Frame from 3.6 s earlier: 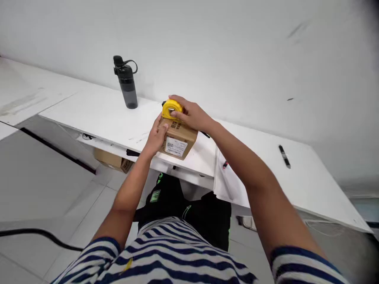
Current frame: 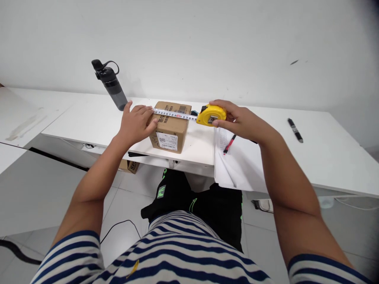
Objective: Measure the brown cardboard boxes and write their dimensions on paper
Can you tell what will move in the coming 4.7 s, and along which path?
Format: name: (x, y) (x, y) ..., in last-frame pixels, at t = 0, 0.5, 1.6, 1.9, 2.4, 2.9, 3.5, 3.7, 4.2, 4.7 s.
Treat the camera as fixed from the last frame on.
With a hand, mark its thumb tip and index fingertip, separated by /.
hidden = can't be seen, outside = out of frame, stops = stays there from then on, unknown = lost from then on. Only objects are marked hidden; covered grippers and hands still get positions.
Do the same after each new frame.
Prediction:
yellow tape measure: (212, 116) (198, 110) (192, 113) (207, 164) (221, 158) (221, 159) (221, 161) (212, 160) (183, 100) (170, 108)
red and black pen: (230, 144) (230, 144) (230, 144) (230, 144) (239, 126) (251, 145) (234, 141) (227, 140) stops
left hand: (156, 121)/(158, 114) (155, 120)/(155, 113) (165, 138)/(135, 118) (214, 174)/(215, 156) (226, 167)/(225, 156) (228, 168)/(227, 160) (227, 172)/(227, 160) (227, 174)/(228, 150) (173, 124)/(137, 115) unknown
right hand: (213, 123)/(208, 105) (200, 117)/(195, 97) (195, 123)/(196, 102) (231, 176)/(210, 156) (240, 131)/(235, 131) (236, 136)/(238, 149) (242, 142)/(240, 131) (227, 161)/(223, 135) (181, 114)/(184, 98) (169, 118)/(169, 102)

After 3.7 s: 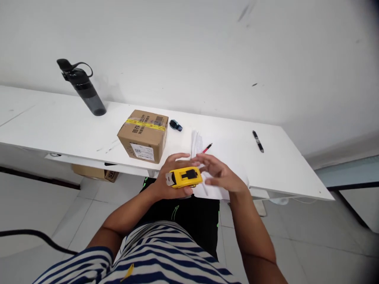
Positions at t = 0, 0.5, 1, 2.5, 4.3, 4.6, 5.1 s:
small brown cardboard box with yellow tape: (144, 136) (143, 135) hidden (154, 144) hidden (153, 153) (155, 157)
yellow tape measure: (184, 177) (157, 115) (144, 123) (185, 125) (169, 135) (155, 126) (145, 127)
left hand: (196, 192)/(199, 166) (147, 139)/(109, 128) unknown
right hand: (200, 176)/(197, 150) (155, 129)/(159, 113) (142, 133)/(143, 116) (187, 134)/(180, 120) (164, 144)/(174, 126) (152, 134)/(156, 116) (144, 134)/(140, 120)

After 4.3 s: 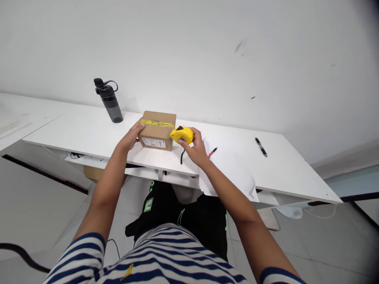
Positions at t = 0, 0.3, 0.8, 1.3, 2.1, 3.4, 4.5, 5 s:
yellow tape measure: (182, 135) (172, 126) (164, 127) (171, 129) (202, 135) (209, 136) stops
right hand: (179, 141)/(187, 128) (169, 133)/(173, 119) (163, 133)/(159, 122) (171, 134)/(168, 124) (201, 142)/(198, 132) (208, 143)/(206, 133) stops

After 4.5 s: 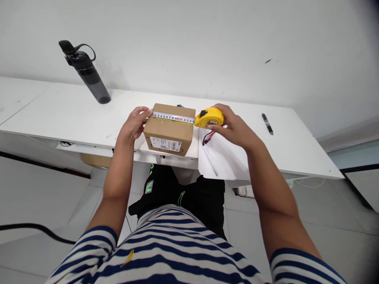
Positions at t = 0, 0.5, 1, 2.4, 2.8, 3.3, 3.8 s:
yellow tape measure: (210, 118) (210, 119) (208, 117) (207, 118) (206, 118) (206, 119) (201, 130)
right hand: (208, 128)/(208, 111) (208, 128)/(208, 111) (207, 126)/(205, 108) (205, 127)/(203, 110) (204, 127)/(203, 110) (204, 127)/(204, 111) (194, 139)/(201, 133)

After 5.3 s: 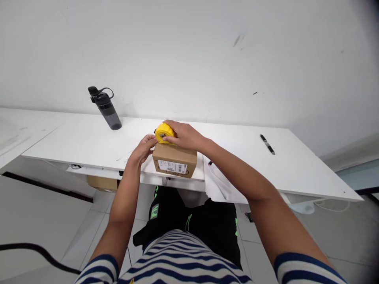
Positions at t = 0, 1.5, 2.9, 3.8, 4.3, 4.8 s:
small brown cardboard box with yellow tape: (175, 159) (197, 159) (167, 141) stops
yellow tape measure: (165, 133) (240, 149) (235, 145) (198, 139) (241, 198) (216, 167)
red and black pen: (210, 163) (210, 163) (210, 163) (210, 163) (210, 163) (224, 141)
left hand: (159, 138)/(155, 138) (179, 144)/(175, 141) (180, 144)/(176, 142) (172, 161)/(168, 135) (250, 211)/(249, 191) (223, 175)/(217, 165)
right hand: (165, 138)/(162, 129) (243, 151)/(233, 137) (231, 151)/(227, 135) (196, 153)/(199, 132) (238, 150)/(235, 142) (222, 144)/(219, 142)

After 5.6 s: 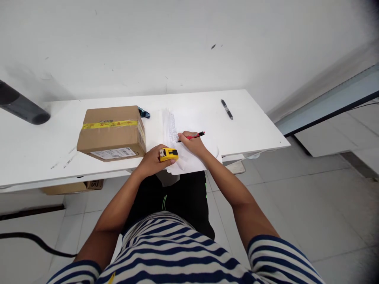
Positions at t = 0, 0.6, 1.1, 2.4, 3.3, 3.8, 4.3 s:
small brown cardboard box with yellow tape: (113, 133) (113, 133) (113, 133) (113, 133) (113, 133) (120, 149) (115, 147)
yellow tape measure: (169, 155) (169, 155) (168, 154) (167, 156) (80, 128) (79, 127) (100, 108)
red and black pen: (192, 136) (192, 137) (193, 136) (194, 136) (156, 152) stops
left hand: (175, 161)/(169, 154) (175, 161)/(169, 153) (175, 161)/(169, 153) (174, 162)/(169, 155) (55, 154)/(48, 134) (86, 145)/(77, 130) (84, 148)/(59, 139)
right hand: (178, 134)/(182, 143) (178, 134)/(182, 144) (179, 134)/(182, 143) (185, 130)/(183, 129) (77, 143)/(84, 120) (78, 138)/(77, 118) (89, 112)/(104, 101)

